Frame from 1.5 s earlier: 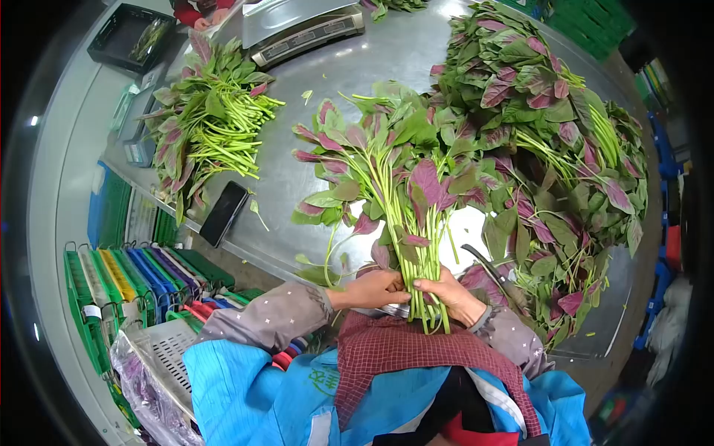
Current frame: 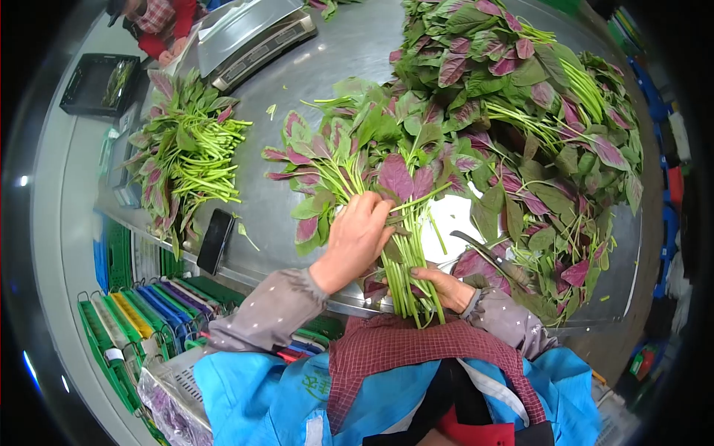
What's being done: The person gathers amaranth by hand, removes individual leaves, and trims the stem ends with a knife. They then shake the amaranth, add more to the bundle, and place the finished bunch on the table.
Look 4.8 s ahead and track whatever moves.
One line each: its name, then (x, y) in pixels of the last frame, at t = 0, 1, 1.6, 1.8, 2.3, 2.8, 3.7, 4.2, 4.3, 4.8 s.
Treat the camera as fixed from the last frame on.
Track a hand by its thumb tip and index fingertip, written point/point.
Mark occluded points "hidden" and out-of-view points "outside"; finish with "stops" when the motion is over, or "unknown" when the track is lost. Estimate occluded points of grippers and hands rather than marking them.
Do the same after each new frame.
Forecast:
bunch of green and purple amaranth: (379, 201) (374, 200) (395, 206) (417, 204) (439, 235) (445, 234) (451, 215) (474, 213) (479, 214) (492, 219)
knife with wooden handle: (493, 259) (493, 259) (493, 259) (493, 259) (506, 246) (508, 240) (471, 275) hidden hidden hidden
left hand: (390, 226)/(387, 215) (401, 240)/(432, 220) (416, 247)/(437, 235) (423, 243)/(454, 216) (480, 219)/(479, 214) (482, 220)/(481, 201) (507, 158)/(507, 138) (542, 141)/(515, 113) (524, 158)/(489, 115) (479, 298)/(477, 257)
right hand: (411, 269)/(389, 266) (431, 284)/(420, 263) (458, 271)/(448, 255) (495, 262)/(492, 248) (523, 281)/(534, 261) (522, 263)/(525, 256) (493, 277)/(507, 226) (464, 235)/(469, 189) (481, 244)/(483, 199) (488, 232)/(506, 202)

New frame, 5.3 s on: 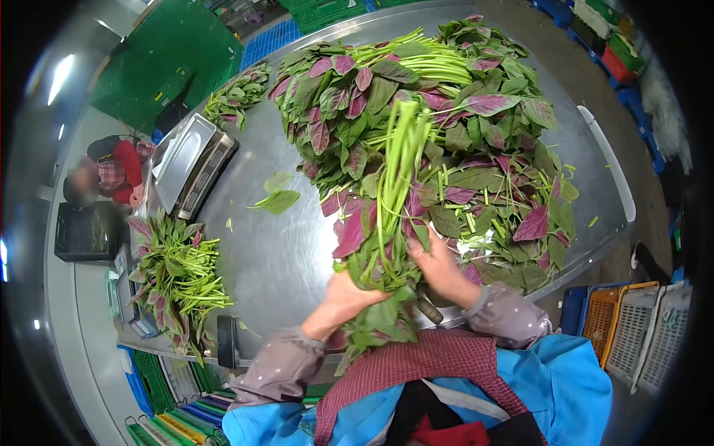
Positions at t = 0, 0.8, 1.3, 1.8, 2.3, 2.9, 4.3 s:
bunch of green and purple amaranth: (385, 234) (337, 270) (340, 277) (342, 282) (334, 275) (336, 272) (322, 279)
left hand: (393, 293)/(380, 252) (308, 293)/(321, 257) (306, 293)/(327, 254) (308, 306)/(322, 263) (316, 304)/(298, 258) (325, 321)/(312, 281) (313, 333)/(313, 299)
right hand: (405, 243)/(410, 212) (434, 251)/(429, 220) (412, 251)/(414, 240) (432, 200)/(427, 191) (420, 236)/(419, 230) (381, 248)/(375, 251) (398, 173)/(391, 174)

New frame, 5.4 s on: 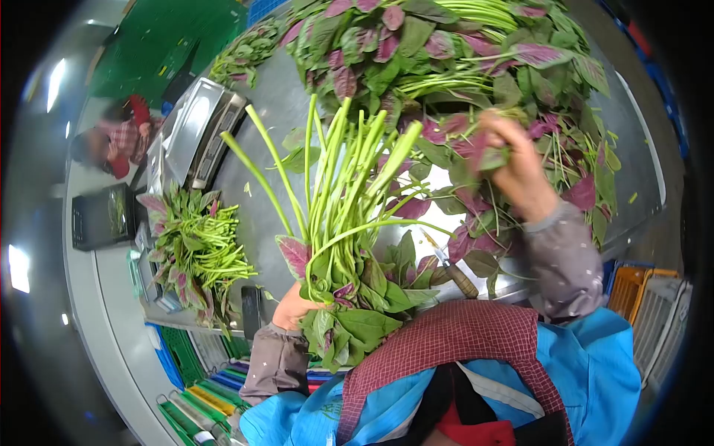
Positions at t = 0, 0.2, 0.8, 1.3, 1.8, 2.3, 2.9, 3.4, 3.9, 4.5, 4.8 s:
bunch of green and purple amaranth: (344, 245) (340, 245) (356, 242) (345, 276) (375, 223) (357, 225) (365, 218) (344, 237) (344, 240) (326, 240) (313, 250)
left hand: (330, 308)/(334, 273) (333, 296)/(330, 251) (351, 289)/(343, 242) (326, 293)/(349, 246) (291, 246)/(301, 200) (395, 272)/(406, 263) (387, 262)/(406, 256) (392, 266)/(399, 253) (399, 267)/(402, 260) (375, 262)/(384, 258) (340, 281)/(352, 260)
right hand: (492, 121)/(480, 121) (527, 151)/(523, 128) (526, 118)/(520, 109) (395, 202)/(375, 166) (420, 258)/(401, 273) (406, 301)/(401, 265) (417, 266)/(412, 262) (423, 258)/(420, 255) (406, 260)/(408, 256) (432, 260)/(434, 242) (438, 247)/(440, 243)

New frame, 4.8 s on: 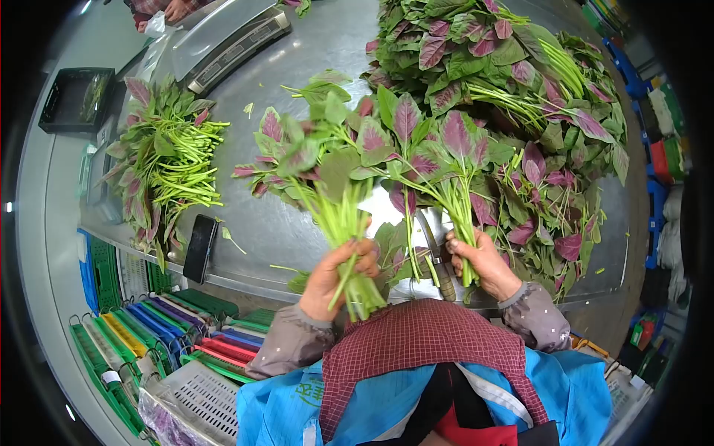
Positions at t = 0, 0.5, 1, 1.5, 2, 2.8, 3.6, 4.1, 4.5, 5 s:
bunch of green and purple amaranth: (329, 195) (287, 194) (337, 208) (324, 206) (345, 204) (337, 197) (353, 198) (346, 199) stops
smaller handful of amaranth: (448, 178) (443, 117) (406, 108) (456, 134) (433, 154) (517, 121) (411, 120) (456, 110) (422, 99) (401, 120)
left hand: (353, 240)/(367, 222) (363, 246)/(364, 223) (407, 258)/(402, 241) (370, 241)/(376, 228) (394, 256)/(399, 241) (378, 248)/(385, 235) (407, 252)/(408, 244) (401, 243)/(400, 240) (390, 246)/(394, 252) (381, 245)/(385, 253)
right hand: (451, 241)/(450, 238) (457, 231)/(442, 222) (395, 182)/(405, 154) (470, 222)/(475, 207) (429, 243)/(422, 227) (507, 213)/(512, 194) (398, 199)/(401, 183) (419, 215)/(432, 182) (421, 166)/(427, 147) (402, 200)/(407, 177)

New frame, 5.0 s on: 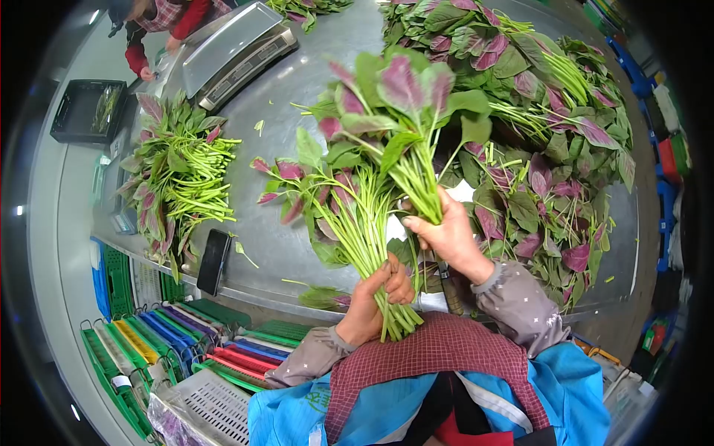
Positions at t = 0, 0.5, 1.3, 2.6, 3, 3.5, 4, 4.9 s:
bunch of green and purple amaranth: (351, 217) (351, 220) (330, 220) (380, 203) (364, 198) (340, 214) (311, 218) (346, 200)
smaller handful of amaranth: (404, 139) (409, 147) (441, 160) hidden hidden hidden hidden hidden
left hand: (386, 262)/(390, 270) (387, 264)/(393, 273) (369, 261)/(372, 255) (430, 258)/(429, 243) (406, 251)/(403, 239) (376, 251)/(377, 235) (343, 248)/(338, 232) (418, 267)/(413, 251)
right hand: (407, 218)/(411, 195) (432, 212)/(440, 195) (455, 221)/(451, 206) (448, 243)/(454, 217) (442, 286)/(450, 283) (446, 306)/(453, 311) (408, 244)/(419, 235) (423, 242)/(429, 224)

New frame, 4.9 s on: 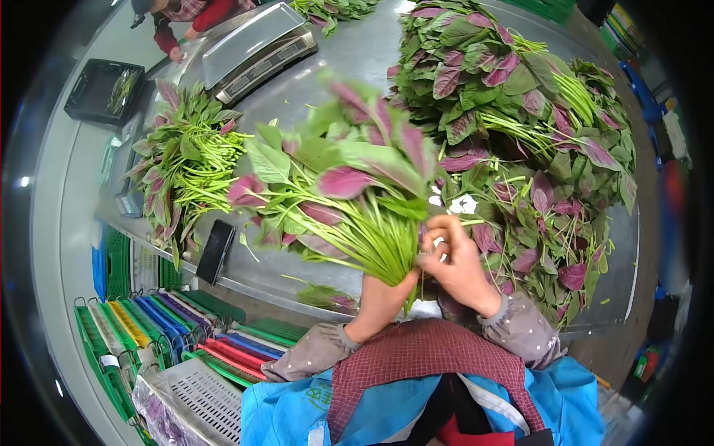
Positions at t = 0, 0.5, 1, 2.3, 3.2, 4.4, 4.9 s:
bunch of green and purple amaranth: (351, 201) (391, 214) (378, 209) (390, 220) (384, 182) (400, 211) (391, 211)
left hand: (416, 271)/(412, 256) (415, 276)/(424, 266) (423, 278)/(423, 262) (409, 284)/(419, 273) (425, 278)/(417, 256) (402, 277)/(423, 269) (425, 283)/(426, 276)
right hand: (423, 245)/(430, 230) (431, 241)/(435, 247) (393, 255)/(390, 244) (422, 281)/(420, 274) (440, 290)/(454, 248) (426, 263)/(415, 242) (430, 253)/(444, 256)

